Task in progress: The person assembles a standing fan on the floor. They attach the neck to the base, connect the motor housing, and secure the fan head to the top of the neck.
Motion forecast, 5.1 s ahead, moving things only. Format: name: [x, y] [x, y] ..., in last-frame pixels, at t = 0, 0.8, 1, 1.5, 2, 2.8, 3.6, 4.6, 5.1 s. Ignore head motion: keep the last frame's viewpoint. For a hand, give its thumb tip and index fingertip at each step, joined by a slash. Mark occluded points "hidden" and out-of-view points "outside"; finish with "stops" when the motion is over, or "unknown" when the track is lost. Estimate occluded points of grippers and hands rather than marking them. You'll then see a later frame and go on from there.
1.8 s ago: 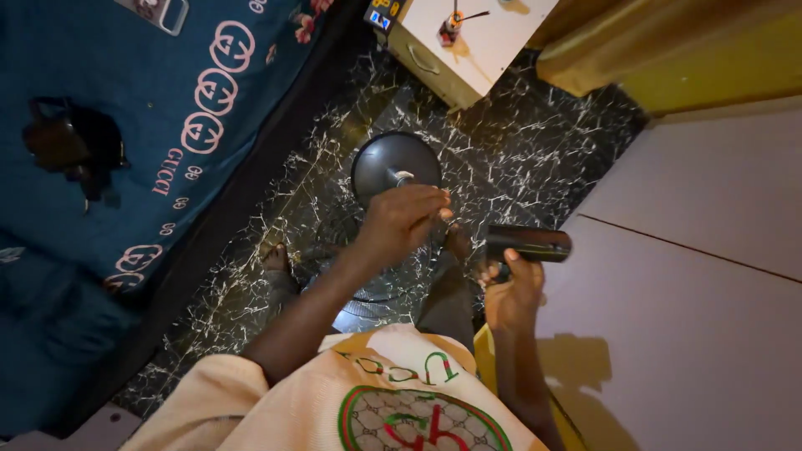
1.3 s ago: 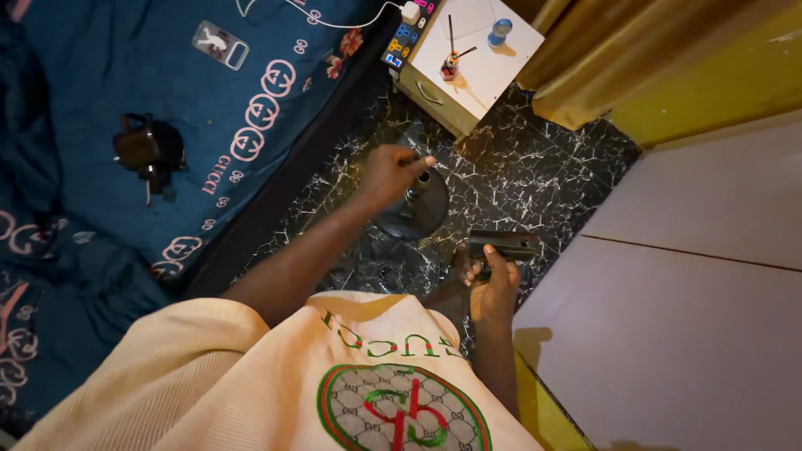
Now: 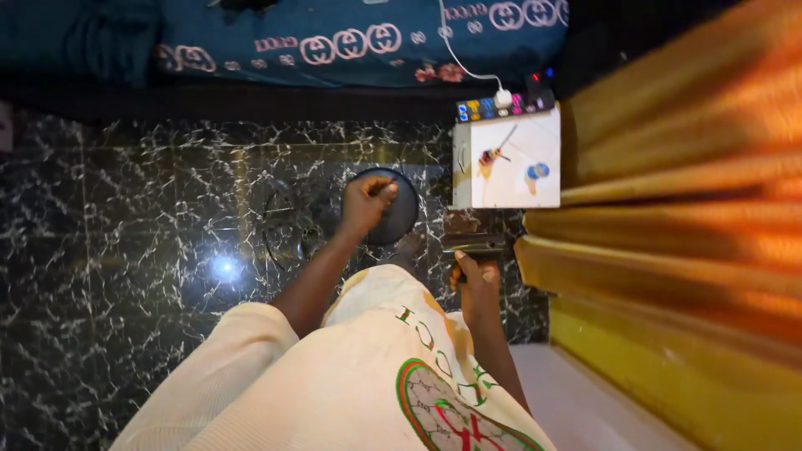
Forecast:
black cylindrical fan neck: [474, 247] [444, 184] [435, 182] [402, 195] [392, 196] [405, 181] [386, 183] stops
left hand: [394, 187]/[393, 182] [397, 190]/[387, 187] [398, 193]/[388, 190] [386, 202]/[383, 188] [391, 200]/[390, 189] [373, 190]/[384, 187] [370, 184]/[383, 177] [372, 178]/[384, 176] [371, 173]/[382, 172]
right hand: [459, 254]/[459, 257] [439, 197]/[438, 187] [433, 187]/[434, 187] [400, 219]/[390, 190] [386, 211]/[373, 182] [422, 194]/[388, 163] [395, 195]/[372, 168] [406, 193]/[381, 171] [404, 189]/[377, 163]

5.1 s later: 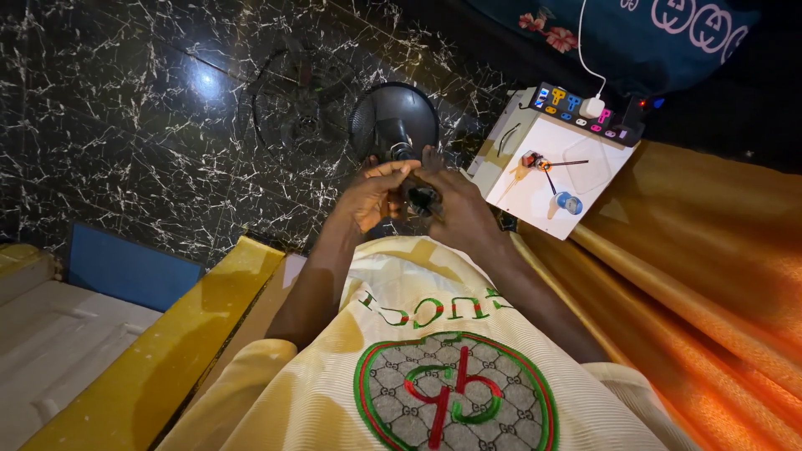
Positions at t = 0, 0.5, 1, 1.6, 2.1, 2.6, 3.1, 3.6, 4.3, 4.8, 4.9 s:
black cylindrical fan neck: [421, 195] [418, 191] [419, 194] [415, 197] [425, 192] [419, 195] [413, 193] [409, 194] [411, 186] [408, 182] [406, 180]
left hand: [404, 169]/[416, 168] [401, 174]/[407, 171] [403, 184]/[409, 171] [423, 209]/[413, 191] [411, 197]/[407, 185] [395, 182]/[395, 177] [395, 201]/[416, 177] [408, 204]/[417, 177] [396, 189]/[416, 160] [382, 182]/[405, 155] [383, 184]/[406, 152]
right hand: [431, 217]/[417, 169] [429, 208]/[423, 168] [430, 217]/[423, 172] [422, 209]/[419, 170] [432, 211]/[423, 180] [428, 209]/[422, 178] [418, 199]/[419, 173] [404, 208]/[430, 184] [395, 193]/[421, 178] [389, 173]/[406, 182] [391, 174]/[406, 184]

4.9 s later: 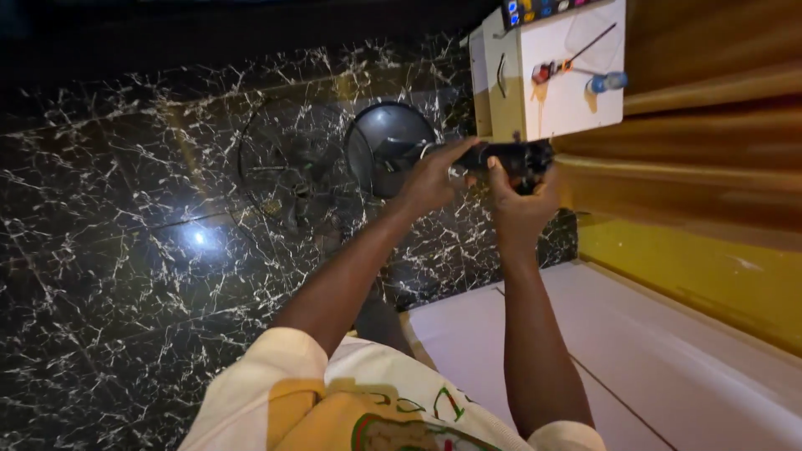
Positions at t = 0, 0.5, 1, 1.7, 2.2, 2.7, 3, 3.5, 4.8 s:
black cylindrical fan neck: [506, 158] [515, 159] [510, 166] [501, 171] [501, 159] [491, 164] [477, 173] [477, 169] [474, 181]
small black screw knob: [524, 187] [522, 193] [500, 240] [493, 212] [472, 207] [485, 182] [461, 204] hidden hidden
left hand: [478, 182]/[477, 136] [495, 175]/[510, 136] [491, 188]/[506, 165] [480, 173]/[501, 162] [477, 173]/[502, 157] [472, 171]/[495, 160] [474, 171]/[491, 165] [471, 167]/[493, 163] [455, 178]/[459, 162]
right hand: [495, 163]/[516, 160] [505, 190]/[527, 174] [495, 236]/[516, 222] [484, 210]/[501, 213] [468, 202]/[478, 211] [500, 187]/[498, 191] [456, 202]/[465, 208] [475, 188]/[479, 190] [464, 180]/[484, 168]

